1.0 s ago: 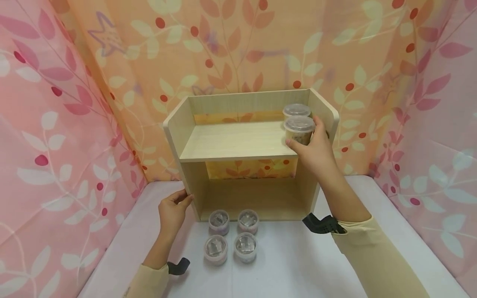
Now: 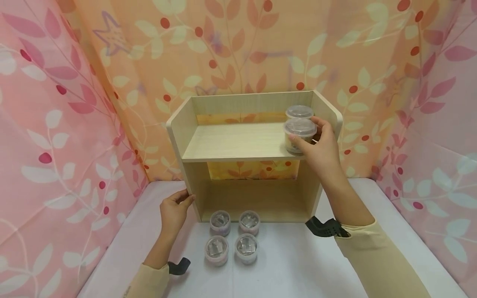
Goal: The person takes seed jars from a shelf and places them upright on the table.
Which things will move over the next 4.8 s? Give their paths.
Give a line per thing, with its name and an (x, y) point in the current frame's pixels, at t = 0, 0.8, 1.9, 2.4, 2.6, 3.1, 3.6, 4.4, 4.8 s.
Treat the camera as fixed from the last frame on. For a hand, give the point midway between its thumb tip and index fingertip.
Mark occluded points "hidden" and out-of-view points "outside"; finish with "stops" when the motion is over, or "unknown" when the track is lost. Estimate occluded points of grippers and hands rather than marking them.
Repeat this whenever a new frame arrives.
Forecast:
yellow-labeled seed jar with clear lid: (300, 135) (297, 155) (293, 197) (287, 203) (285, 208) (279, 222) (277, 225) stops
right hand: (303, 126) (300, 150) (294, 194) (287, 200) (287, 203) (278, 221) (277, 226) (282, 210) (295, 183)

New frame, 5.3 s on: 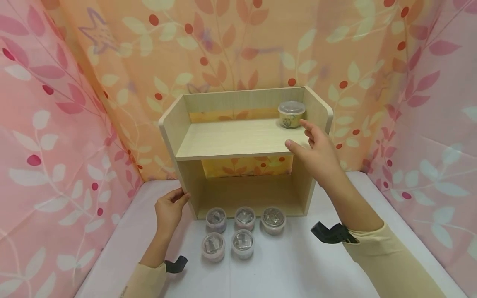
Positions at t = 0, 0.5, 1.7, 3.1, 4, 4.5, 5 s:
yellow-labeled seed jar with clear lid: (291, 114) (291, 115) (284, 116) (290, 144) (283, 195) (281, 212) (276, 227)
right hand: (294, 130) (289, 114) (284, 105) (290, 135) (280, 190) (277, 208) (274, 224)

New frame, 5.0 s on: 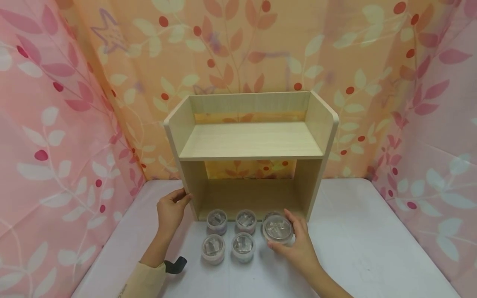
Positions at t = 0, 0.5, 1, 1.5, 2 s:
yellow-labeled seed jar with clear lid: (277, 231) (274, 245) (276, 251) stops
right hand: (276, 228) (271, 241) (272, 249) (274, 249) (272, 245)

